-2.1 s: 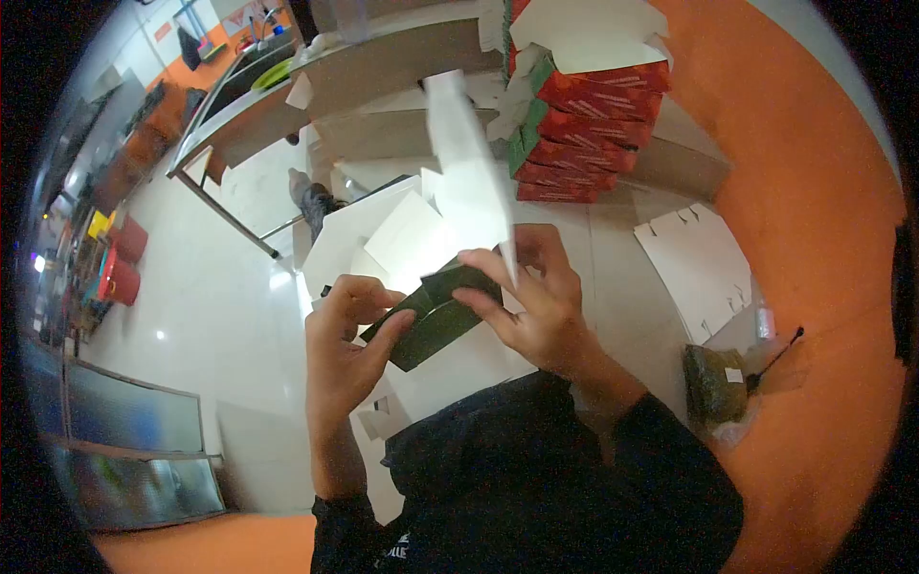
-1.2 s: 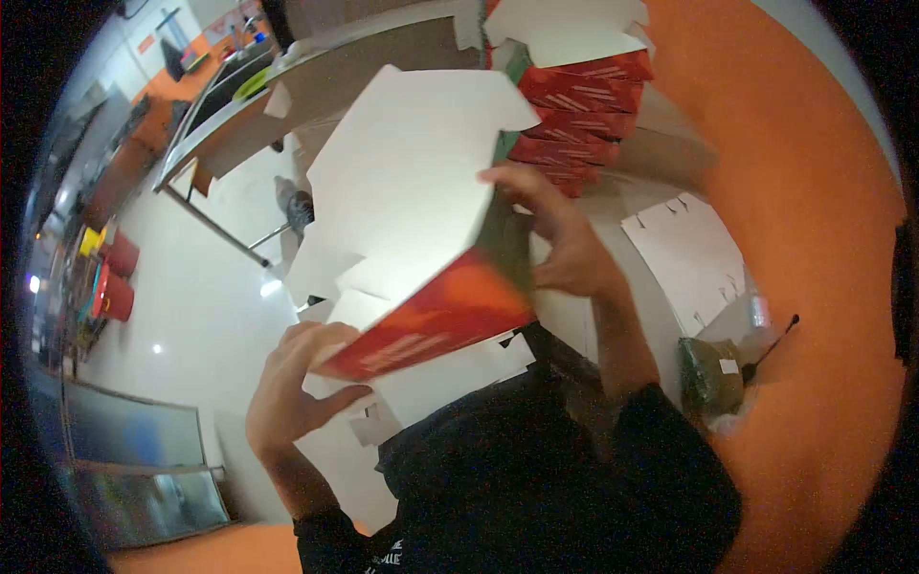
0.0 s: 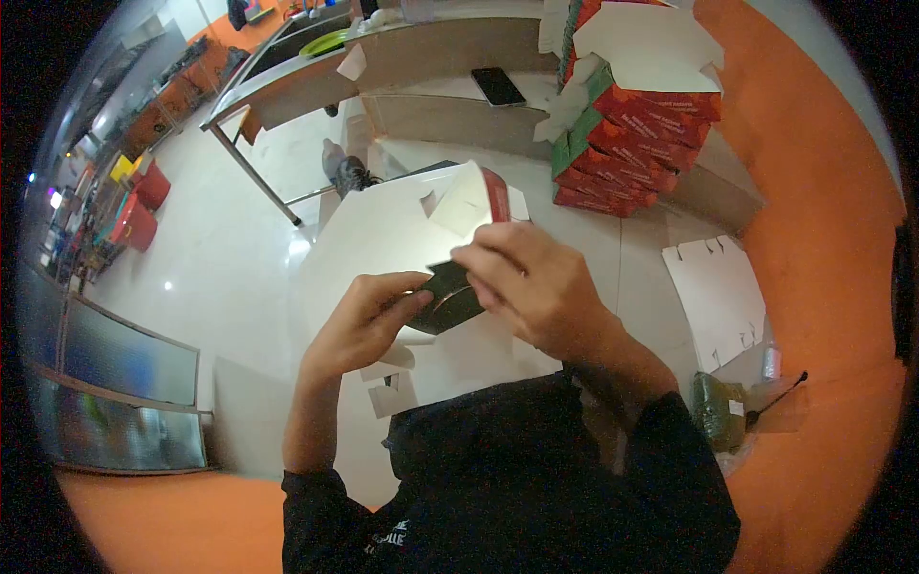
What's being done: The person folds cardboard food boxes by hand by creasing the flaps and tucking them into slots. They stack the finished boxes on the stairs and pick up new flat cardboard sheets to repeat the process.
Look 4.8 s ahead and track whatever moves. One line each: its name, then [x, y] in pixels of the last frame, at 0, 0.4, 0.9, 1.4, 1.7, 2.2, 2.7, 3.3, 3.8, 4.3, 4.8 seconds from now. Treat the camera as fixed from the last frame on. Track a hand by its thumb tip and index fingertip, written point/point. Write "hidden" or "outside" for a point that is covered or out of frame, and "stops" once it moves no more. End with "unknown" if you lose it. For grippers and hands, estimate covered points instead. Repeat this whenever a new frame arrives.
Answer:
red and green cardboard food box: [431, 258] [442, 246] [388, 186] [412, 230] [443, 222] [524, 329] [618, 240] [628, 240] stops
red and green cardboard food box: [445, 359] [445, 359] [445, 359] [445, 359] [445, 359] [445, 359] [445, 359] [445, 359] [433, 283] [409, 257] [414, 270]
left hand: [425, 299]/[435, 293] [410, 269]/[419, 261] [362, 216]/[363, 189] [418, 251]/[405, 211] [431, 278]/[422, 239] [464, 297]/[445, 276] [560, 256]/[550, 255] [326, 339]/[317, 326] [358, 363]/[358, 359] [327, 346]/[349, 337] [428, 358]/[395, 360]
right hand: [483, 283]/[470, 260] [489, 281]/[475, 249] [462, 265]/[453, 236] [467, 278]/[466, 241] [493, 254]/[531, 178] [650, 183]/[644, 176] [621, 276]/[635, 243] [628, 295]/[636, 286] [540, 299]/[548, 282] [554, 309]/[540, 294] [522, 334]/[521, 326]

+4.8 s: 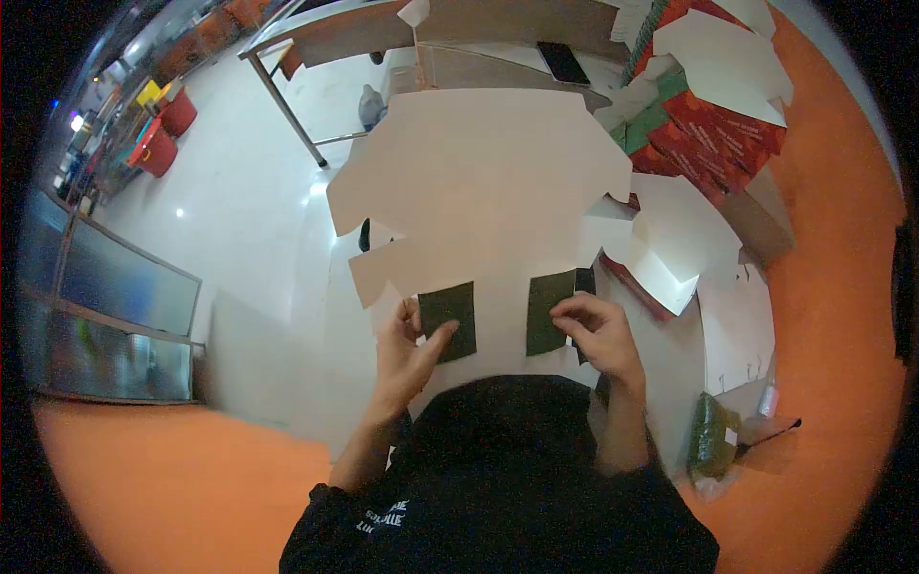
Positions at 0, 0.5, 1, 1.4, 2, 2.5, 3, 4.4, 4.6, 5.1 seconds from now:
red and green cardboard food box: [481, 230] [514, 217] [499, 184] [508, 227] [576, 164] [551, 223] [551, 219] [478, 192] [501, 207] [500, 215]
left hand: [455, 326]/[420, 323] [499, 272]/[497, 256] [457, 218]/[462, 189] [525, 275]/[522, 245] [477, 304]/[478, 296] [497, 233]/[486, 193] [506, 237]/[487, 215] [454, 281]/[475, 252] [481, 287]/[494, 242] [465, 267]/[474, 241]
right hand: [556, 320]/[557, 311] [538, 295]/[527, 286] [527, 341]/[537, 295] [534, 307]/[562, 275] [584, 252]/[591, 200] [553, 259]/[571, 215] [553, 274]/[565, 234] [537, 313]/[528, 255] [514, 265]/[501, 221] [527, 241]/[515, 211]

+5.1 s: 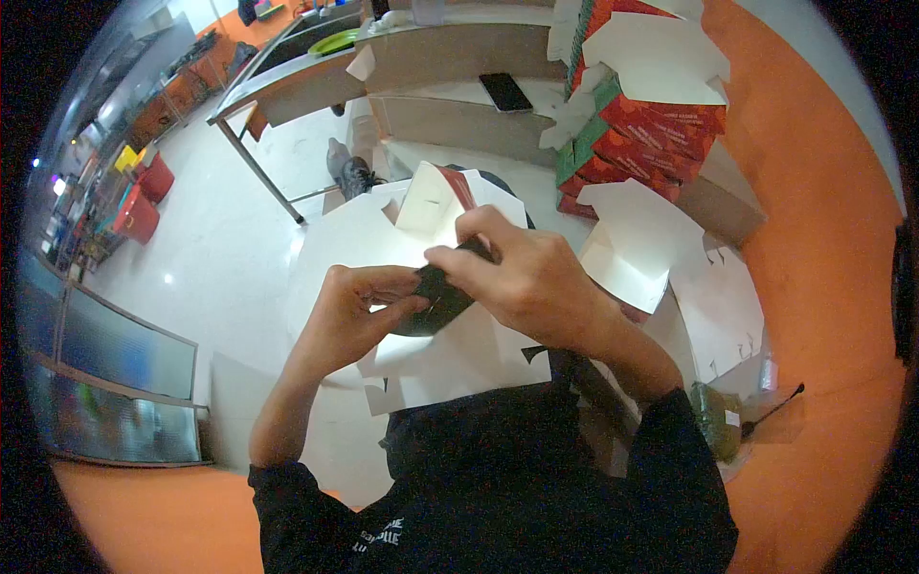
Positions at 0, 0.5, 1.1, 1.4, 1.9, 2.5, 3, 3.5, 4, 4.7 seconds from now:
red and green cardboard food box: [632, 248] [632, 248] [632, 248] [632, 248] [632, 248] [632, 248] [632, 248] [632, 248] [632, 248] [597, 246]
red and green cardboard food box: [428, 258] [428, 277] [386, 192] [399, 228] [483, 287] [622, 371] [613, 247] [626, 229] [661, 228] [668, 244]
left hand: [418, 306]/[424, 282] [409, 315]/[424, 275] [359, 217]/[355, 181] [395, 241]/[389, 202] [362, 273]/[338, 245] [561, 329]/[555, 289] [580, 283]/[536, 272] [577, 283]/[567, 269] [505, 287]/[505, 282] [595, 311]/[597, 283]
right hand: [465, 275]/[447, 251] [466, 300]/[437, 284] [424, 293]/[425, 263] [445, 277]/[443, 240] [550, 252]/[557, 191] [627, 274]/[611, 288] [696, 408]/[697, 373] [633, 287]/[643, 269] [665, 293]/[666, 285] [695, 309]/[695, 302]

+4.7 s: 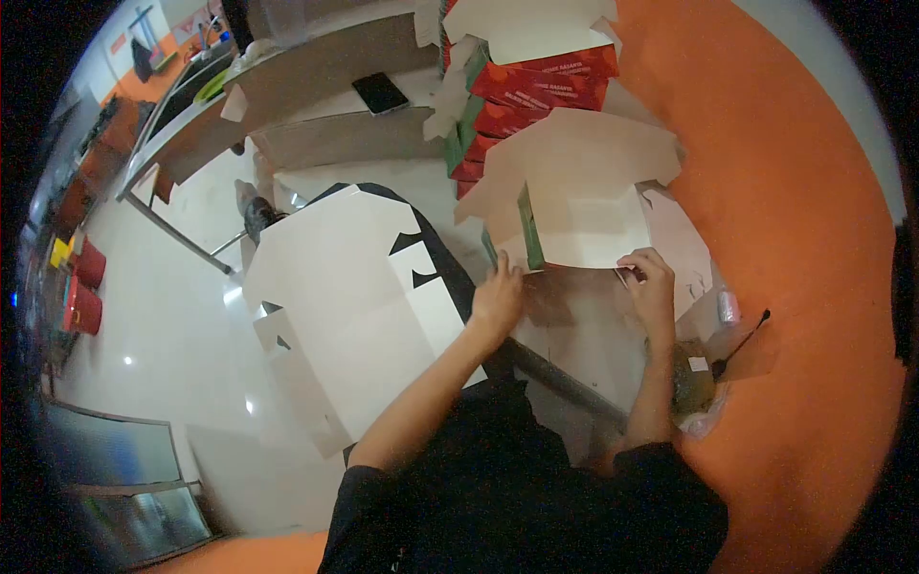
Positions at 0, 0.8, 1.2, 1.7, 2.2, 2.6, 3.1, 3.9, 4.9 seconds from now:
red and green cardboard food box: [505, 230] [488, 236] [512, 252] [504, 259] stops
red and green cardboard food box: [582, 208] [542, 208] [519, 196] [510, 191] stops
red and green cardboard food box: [352, 309] [352, 309] [352, 309] [352, 309] [352, 309] [352, 309] [317, 322] [318, 338] [333, 309]
flat cardboard box sheets: [678, 251] [678, 251] [678, 251] [678, 251] [650, 239] [653, 225] [794, 164] [617, 273] [628, 265]
left hand: [519, 297]/[514, 267] [486, 266]/[473, 246] [488, 255]/[458, 223] [417, 284]/[405, 246] [260, 387]/[252, 369] [256, 403]/[242, 386] [289, 399]/[283, 390] [295, 411]/[274, 405] [364, 364]/[344, 351]
right hand: [626, 271]/[624, 264] [593, 268]/[587, 260] [551, 259]/[546, 250] [605, 265]/[619, 245] [613, 267]/[618, 257] [651, 214]/[652, 208] [827, 182]/[844, 176] [556, 296]/[557, 278] [375, 344]/[377, 334]

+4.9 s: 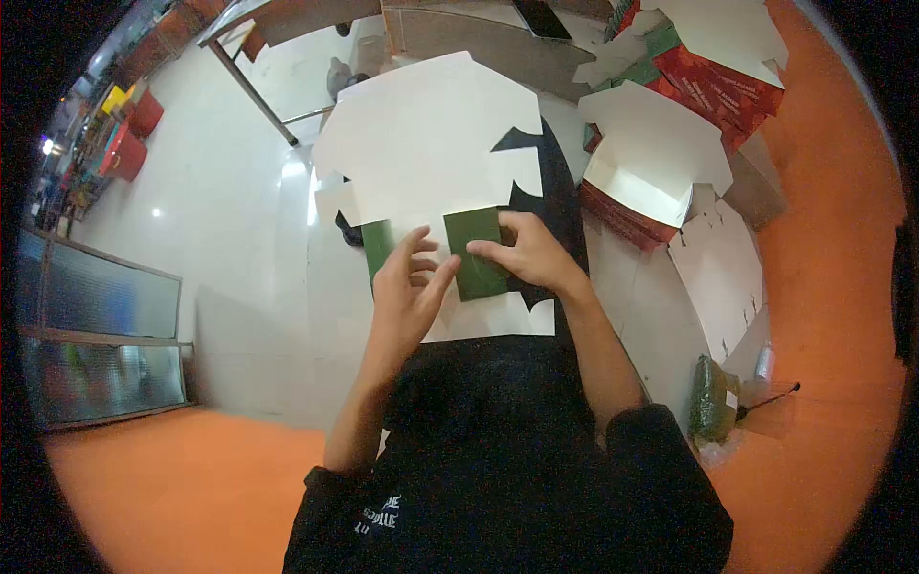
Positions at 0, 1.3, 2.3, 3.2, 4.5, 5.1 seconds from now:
red and green cardboard food box: [438, 194] [396, 122] [443, 188] [438, 207] [408, 237] [418, 220]
left hand: [456, 263]/[435, 242] [464, 244]/[472, 205] [406, 242]/[407, 224] [391, 254]/[387, 221] [393, 294]/[405, 279] [364, 255]/[375, 238]
right hand: [473, 247]/[474, 237] [508, 270]/[506, 232] [476, 206]/[494, 158] [479, 260]/[484, 156] [458, 294]/[433, 234] [441, 294]/[421, 228]

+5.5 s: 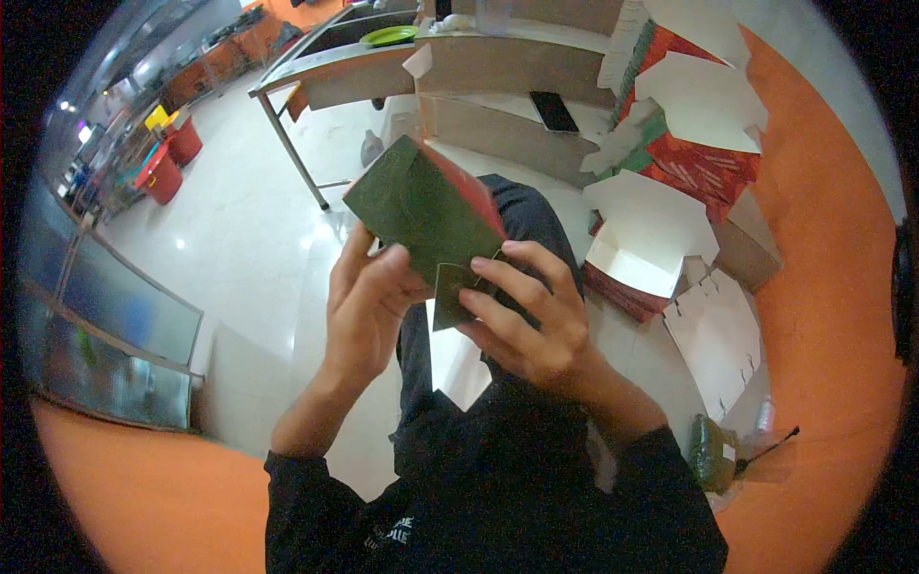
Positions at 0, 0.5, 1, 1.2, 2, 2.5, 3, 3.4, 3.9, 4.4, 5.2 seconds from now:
red and green cardboard food box: [428, 230] [437, 268] [443, 237] [448, 231] [461, 238] [494, 307] [491, 287] [569, 219] [644, 236] [649, 223] [649, 223]
left hand: [403, 246]/[409, 205] [416, 258]/[427, 223] [450, 282]/[455, 249] [436, 274]/[445, 253] [449, 268]/[438, 260] [429, 289]/[406, 243] [413, 279]/[422, 267] [478, 268]/[469, 249] [419, 256]/[405, 238] [451, 184]/[454, 177] [468, 198]/[470, 189]
right hand: [477, 323]/[475, 295] [498, 330]/[493, 294] [495, 306]/[509, 273] [489, 311]/[508, 278] [499, 296]/[523, 268] [549, 282]/[553, 240] [614, 336]/[626, 310] [601, 300]/[605, 292] [655, 287]/[663, 282] [590, 198]/[598, 183] [525, 149]/[527, 139]

